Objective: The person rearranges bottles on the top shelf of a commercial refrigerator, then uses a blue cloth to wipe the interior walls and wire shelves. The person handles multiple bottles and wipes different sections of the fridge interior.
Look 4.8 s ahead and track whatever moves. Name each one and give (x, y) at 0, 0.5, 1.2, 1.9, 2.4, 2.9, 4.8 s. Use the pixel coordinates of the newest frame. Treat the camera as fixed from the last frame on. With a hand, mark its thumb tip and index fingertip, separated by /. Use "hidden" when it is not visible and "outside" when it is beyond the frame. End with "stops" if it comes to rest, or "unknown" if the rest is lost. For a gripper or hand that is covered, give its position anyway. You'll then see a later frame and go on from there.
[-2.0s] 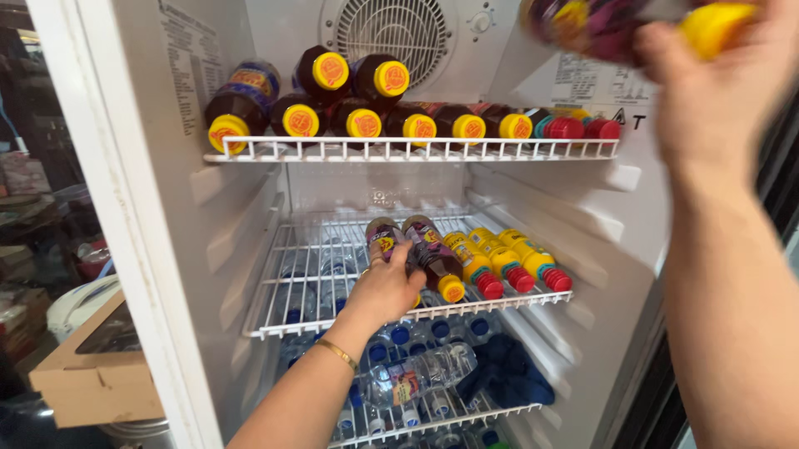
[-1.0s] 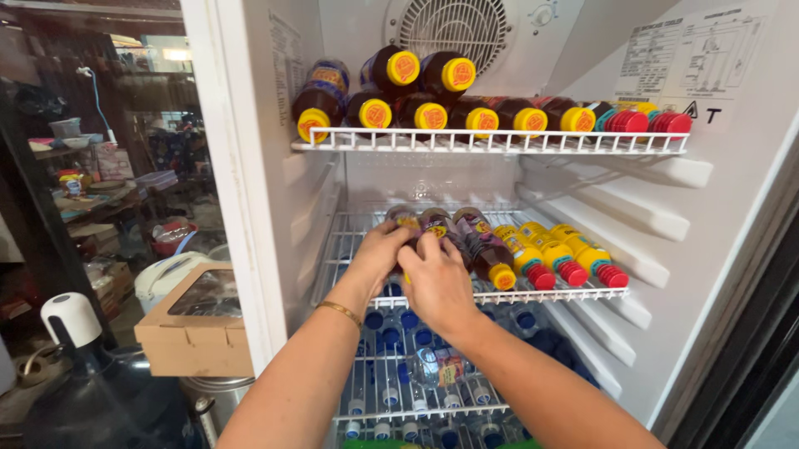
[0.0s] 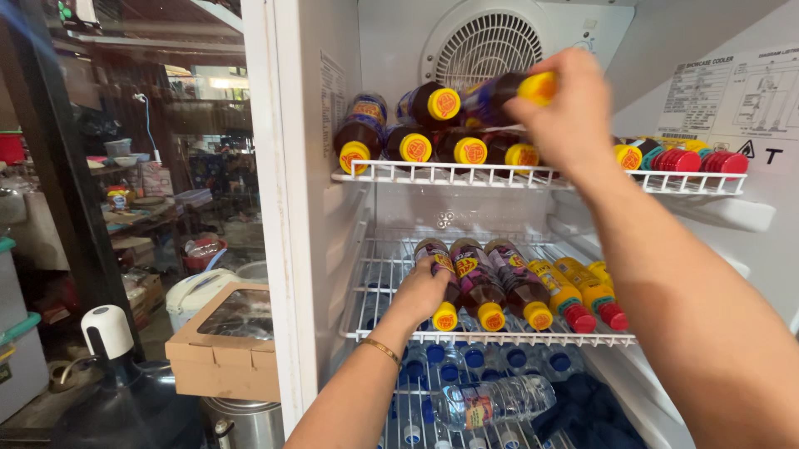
dark purple-label tea bottle: (437, 278) (450, 279) (453, 274) (438, 272) (442, 271) (444, 271) (431, 291)
blue-purple-label tea bottle: (502, 97) (715, 299) (509, 252) (496, 256) stops
blue-purple-label tea bottle: (429, 106) (429, 106) (429, 106) (428, 101) (612, 161) (478, 234) (455, 249)
blue-purple-label tea bottle: (361, 130) (361, 130) (361, 130) (361, 130) (361, 130) (361, 130) (404, 85)
left hand: (445, 268)/(430, 257) (449, 271)/(434, 260) (447, 271)/(433, 260) (445, 269)/(432, 258) (441, 267)/(432, 257) (442, 265)/(437, 256) (459, 257)/(435, 254)
right hand: (511, 98)/(539, 66) outside (501, 299)/(519, 273) (438, 117)/(455, 81) (699, 215)/(756, 162) (486, 267)/(506, 241) (458, 69)/(466, 47)

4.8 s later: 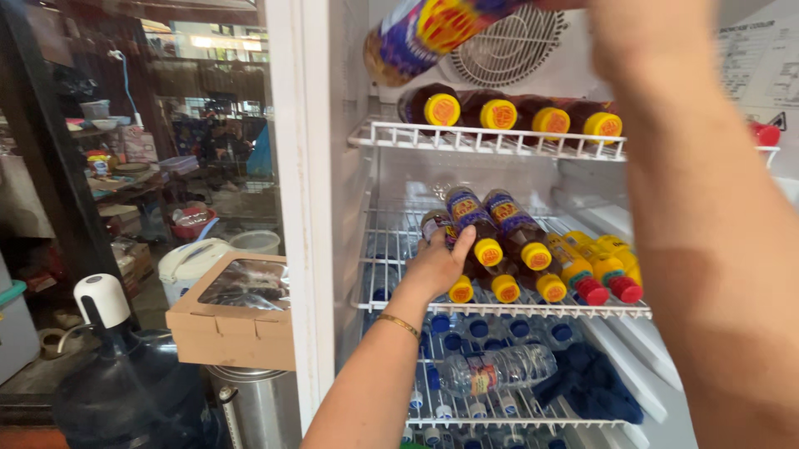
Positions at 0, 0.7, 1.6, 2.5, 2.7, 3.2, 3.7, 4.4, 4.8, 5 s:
blue-purple-label tea bottle: (443, 27) (573, 241) (422, 251) (448, 269) stops
blue-purple-label tea bottle: (428, 106) (428, 106) (428, 106) (456, 71) (554, 61) (402, 228) (376, 234) (378, 229) stops
left hand: (470, 229)/(441, 228) (369, 215)/(391, 226) (405, 220)/(394, 226) (384, 219)/(378, 217) (378, 223)/(370, 210) (390, 339)/(382, 298) (388, 319)/(384, 266) (379, 276)/(379, 239) (385, 278)/(380, 239) (385, 278)/(380, 240)
right hand: (496, 16)/outside (646, 241)/(683, 210) (456, 221)/(463, 212) (501, 18)/(506, 11) (691, 31)/(661, 16) (410, 267)/(416, 238) (389, 223)/(380, 200) (387, 219)/(383, 216) (412, 292)/(409, 273) (409, 298)/(409, 276)

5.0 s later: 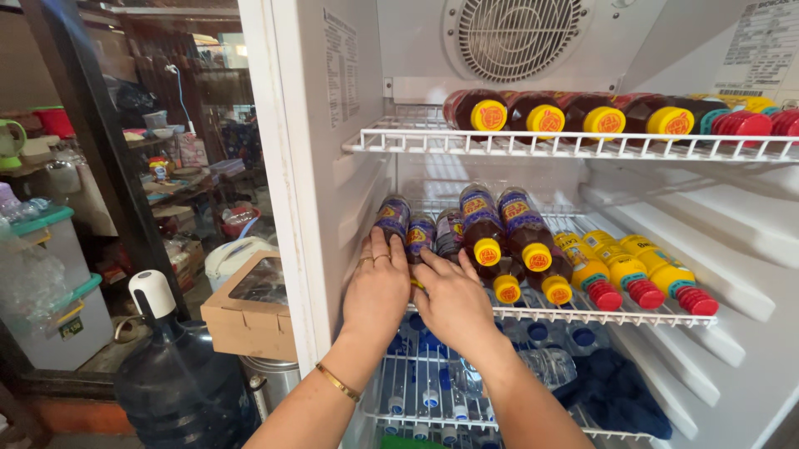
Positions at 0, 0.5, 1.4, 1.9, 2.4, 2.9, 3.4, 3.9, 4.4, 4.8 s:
blue-purple-label tea bottle: (391, 222) (393, 222) hidden hidden hidden hidden (409, 225) stops
red-label tea bottle: (476, 111) (476, 111) (533, 112) (478, 72) (477, 117) (431, 285) (425, 242) (437, 230) hidden hidden
red-label tea bottle: (589, 115) (589, 115) (589, 115) (589, 115) (589, 115) (589, 115) (589, 115) (589, 115) (583, 107) (577, 103)
left hand: (394, 272)/(389, 235) (399, 274)/(395, 240) (520, 102)/(490, 59) (504, 81)/(467, 49) (506, 133)/(470, 111) (467, 377)/(378, 369) (449, 267)/(420, 257) (447, 268)/(425, 241) (556, 126)/(538, 79) (570, 122)/(510, 83)
right hand: (414, 291)/(416, 270) (415, 287)/(415, 267) (419, 288)/(416, 267) (413, 286)/(416, 267) (418, 291)/(417, 268) (422, 289)/(416, 258) (479, 290)/(480, 281) (534, 258)/(535, 248) (584, 111)/(619, 73) (577, 120)/(622, 78)

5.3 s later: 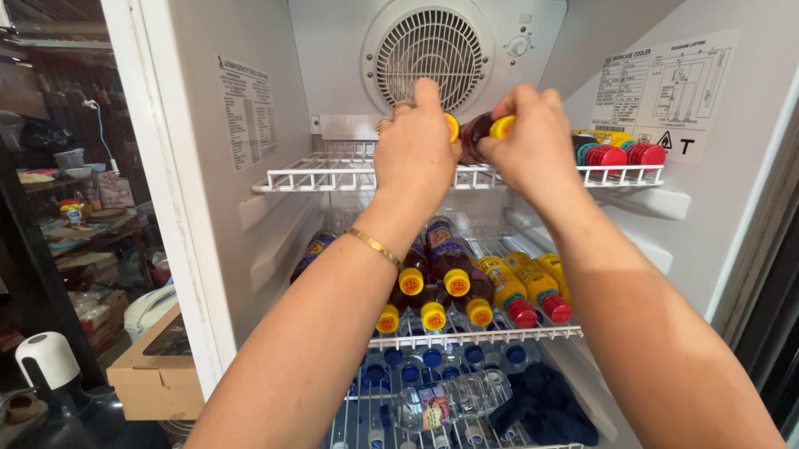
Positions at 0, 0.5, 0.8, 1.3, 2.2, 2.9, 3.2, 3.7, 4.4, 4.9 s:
red-label tea bottle: (439, 128) (450, 116) (450, 138) (355, 273) (383, 233) (383, 231) (385, 224) (385, 224) (383, 230) (391, 229)
red-label tea bottle: (484, 133) (508, 126) (550, 138) (624, 247) (426, 228) (425, 225) stops
red-label tea bottle: (525, 170) (525, 170) (525, 170) (525, 170) (525, 170) (525, 170) (512, 157) (545, 134) (584, 264) (490, 253)
left hand: (458, 147)/(430, 103) (473, 136)/(459, 86) (478, 152)/(466, 95) (375, 357)/(299, 293) (400, 268)/(404, 238) (404, 264)/(385, 234) (429, 258)/(418, 231) (443, 265)/(440, 241) (440, 276)/(437, 243) (465, 288)/(470, 263)
right hand: (484, 144)/(504, 113) (502, 137)/(528, 92) (551, 151)/(595, 96) (693, 327)/(792, 293) (428, 258)/(434, 237) (436, 250)/(452, 229) (533, 161)/(571, 136) (574, 107)/(601, 87) (635, 268)/(672, 252) (491, 282)/(511, 265)

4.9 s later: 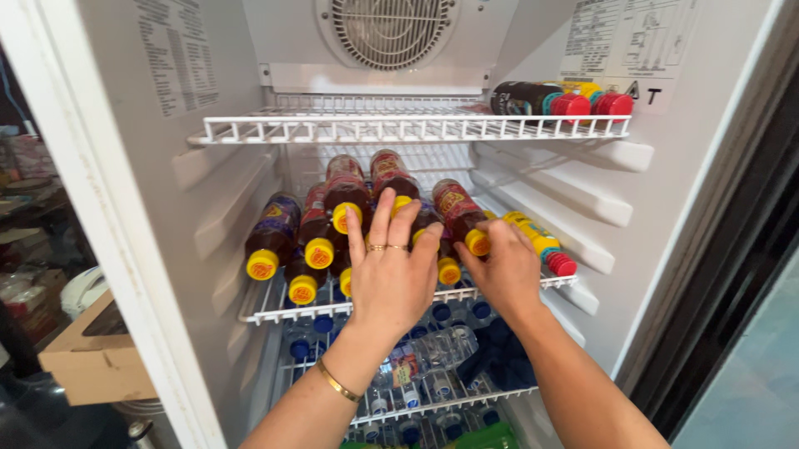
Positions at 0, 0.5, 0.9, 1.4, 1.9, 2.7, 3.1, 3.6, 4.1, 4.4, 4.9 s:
black bottle with red cap: (534, 100) (533, 87) (533, 82) (668, 54) (717, 225) (498, 205) (488, 203) stops
yellow bottle with red cap: (595, 99) (595, 99) (618, 71) (704, 50) (779, 230) (541, 212) (519, 199) stops
blue cloth: (497, 357) (497, 357) (497, 357) (497, 357) (497, 357) (497, 357) (490, 344) (557, 318) (473, 83) (436, 91) (425, 93)
flat red plastic packet: hidden hidden hidden hidden hidden hidden (507, 94) (507, 94) (507, 94) (507, 94) (503, 117)
left hand: (433, 253)/(438, 226) (594, 114)/(600, 77) (579, 100)/(570, 90) (619, 63)/(654, 34) (680, 291)/(715, 277) (523, 245)/(528, 230) (579, 224)/(598, 201) (420, 107)/(380, 119) (423, 107)/(385, 108) (441, 98)/(378, 69) (444, 107)/(436, 101)
right hand: (460, 246)/(480, 227) (612, 111)/(657, 79) (595, 95)/(606, 84) (674, 58)/(711, 25) (757, 254)/outside (554, 259)/(569, 234) (505, 363)/(502, 325) (599, 324)/(587, 297) (481, 67)/(470, 44) (456, 78)/(435, 75) (469, 121)/(480, 123)

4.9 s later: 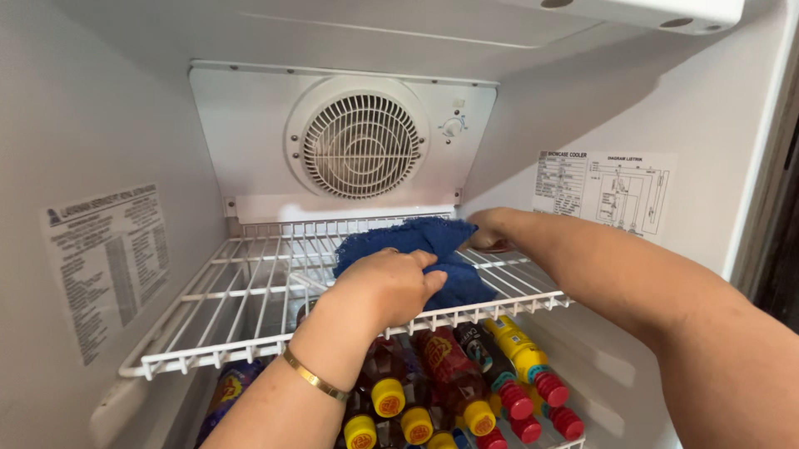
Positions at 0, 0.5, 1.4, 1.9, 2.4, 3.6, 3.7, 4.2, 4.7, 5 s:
blue cloth: (418, 259) (419, 260) (421, 264) (448, 267) hidden (429, 307) (429, 307) (429, 307) (418, 297) (481, 283)
flat red plastic packet: (493, 246) (487, 233) (648, 254) outside outside (452, 313) (445, 315) hidden hidden hidden
left hand: (440, 278)/(429, 261) (432, 285)/(417, 256) (440, 281)/(420, 266) (450, 265)/(424, 246) unknown
right hand: (459, 249)/(470, 248) (467, 233)/(480, 229) (771, 322)/(699, 240) outside outside (476, 304)/(481, 285) (472, 296)/(476, 278) (491, 336)/(479, 311) (389, 284)/(376, 230) (463, 276)/(442, 271)

